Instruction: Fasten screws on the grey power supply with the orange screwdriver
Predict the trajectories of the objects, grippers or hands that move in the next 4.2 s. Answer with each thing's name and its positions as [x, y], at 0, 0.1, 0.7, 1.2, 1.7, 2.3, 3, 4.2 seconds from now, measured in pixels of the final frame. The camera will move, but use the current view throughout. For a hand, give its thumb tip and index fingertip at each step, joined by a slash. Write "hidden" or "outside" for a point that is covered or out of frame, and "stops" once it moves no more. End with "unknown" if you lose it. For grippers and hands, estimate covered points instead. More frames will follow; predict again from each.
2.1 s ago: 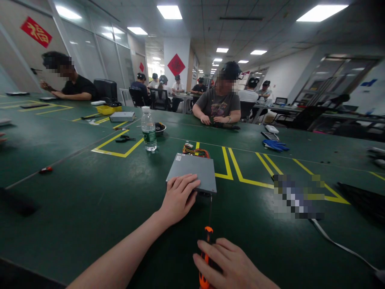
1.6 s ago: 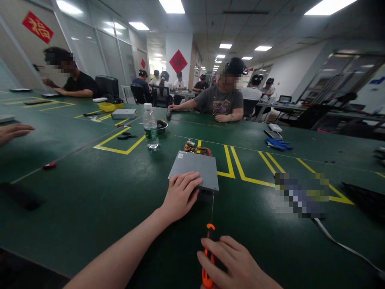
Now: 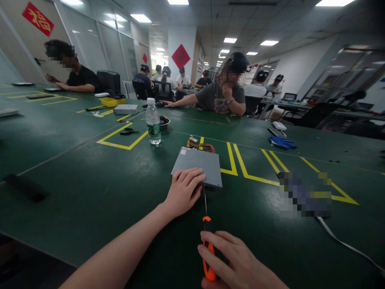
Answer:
right hand: [209, 284]/[201, 253] [209, 283]/[201, 252] [200, 283]/[203, 253] [204, 277]/[206, 260] [203, 277]/[203, 260] [200, 278]/[193, 255] [196, 270]/[197, 260] [195, 281]/[191, 247]

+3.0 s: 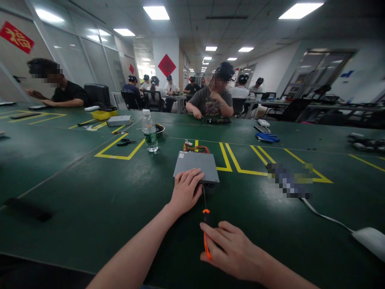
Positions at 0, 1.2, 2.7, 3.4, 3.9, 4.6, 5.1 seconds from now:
orange and black screwdriver: [207, 221] [208, 221] [206, 220] [209, 220] [229, 218] [223, 221] [223, 223]
right hand: [206, 254]/[206, 246] [206, 262]/[199, 236] [206, 262]/[203, 239] [210, 261]/[208, 236] [231, 250]/[227, 231] [221, 247]/[220, 238] [226, 234]/[225, 223]

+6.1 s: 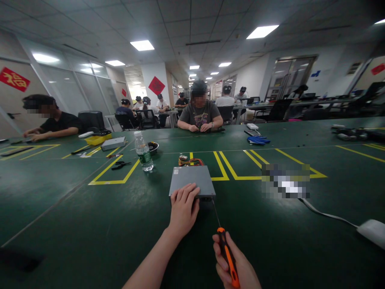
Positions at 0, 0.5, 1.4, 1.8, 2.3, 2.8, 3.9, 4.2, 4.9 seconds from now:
orange and black screwdriver: [224, 241] [223, 241] [221, 241] [222, 240] [221, 241] [214, 241] [209, 241] stops
right hand: [225, 230]/[215, 240] [224, 232]/[215, 238] [223, 232]/[213, 234] [222, 232]/[214, 235] [222, 232]/[214, 237] [212, 229]/[207, 240] [210, 227]/[201, 236] [209, 228]/[204, 238] [206, 229]/[204, 240]

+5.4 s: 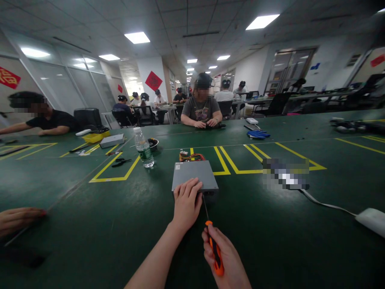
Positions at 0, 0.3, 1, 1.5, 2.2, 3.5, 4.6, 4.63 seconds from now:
orange and black screwdriver: [211, 233] [212, 233] [212, 234] [225, 235] [228, 234] [238, 267] [236, 260] [236, 260]
left hand: [199, 194]/[203, 185] [199, 194]/[203, 185] [199, 194]/[203, 185] [199, 194]/[203, 185] [199, 194]/[203, 185] [202, 210]/[204, 198] stops
right hand: [209, 224]/[206, 231] [211, 224]/[207, 230] [213, 222]/[204, 228] [219, 227]/[220, 234] [223, 226]/[221, 232] [234, 263]/[231, 263] [233, 252]/[230, 258] [233, 251]/[229, 257]

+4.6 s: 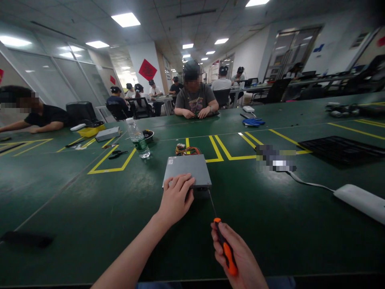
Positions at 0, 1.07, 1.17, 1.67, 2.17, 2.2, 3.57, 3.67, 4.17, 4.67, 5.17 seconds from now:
orange and black screwdriver: [221, 230] [218, 227] [218, 227] [217, 227] [217, 227] [217, 227] [207, 227] stops
left hand: [191, 191]/[196, 182] [192, 191]/[196, 180] [193, 191]/[196, 180] [193, 189]/[196, 180] [193, 189]/[195, 180] [193, 189]/[195, 180] [193, 189]/[195, 180] [193, 190]/[196, 180] [192, 191]/[196, 179] [193, 192]/[195, 180] [196, 197]/[198, 197]
right hand: [218, 223]/[216, 229] [218, 216]/[211, 225] [218, 216]/[211, 223] [218, 216]/[210, 222] [217, 217]/[210, 225] [216, 217]/[211, 226] [207, 214]/[200, 223] [208, 215]/[200, 224] [207, 215]/[199, 224] [203, 216]/[199, 223] [205, 213]/[195, 222]

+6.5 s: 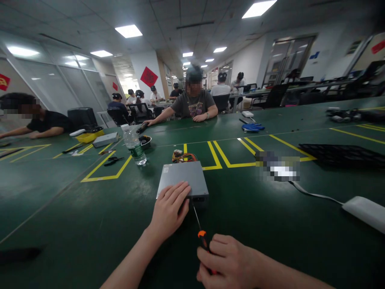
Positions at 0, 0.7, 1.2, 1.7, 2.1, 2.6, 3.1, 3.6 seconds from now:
orange and black screwdriver: [204, 242] [197, 244] [198, 245] [199, 244] [199, 245] [200, 243] [201, 235] [200, 235]
right hand: [201, 275]/[203, 272] [195, 279]/[192, 274] [197, 281]/[196, 276] [202, 279]/[200, 279] [201, 288]/[199, 278] [204, 276]/[200, 272] [207, 267]/[200, 260] [206, 283]/[200, 262]

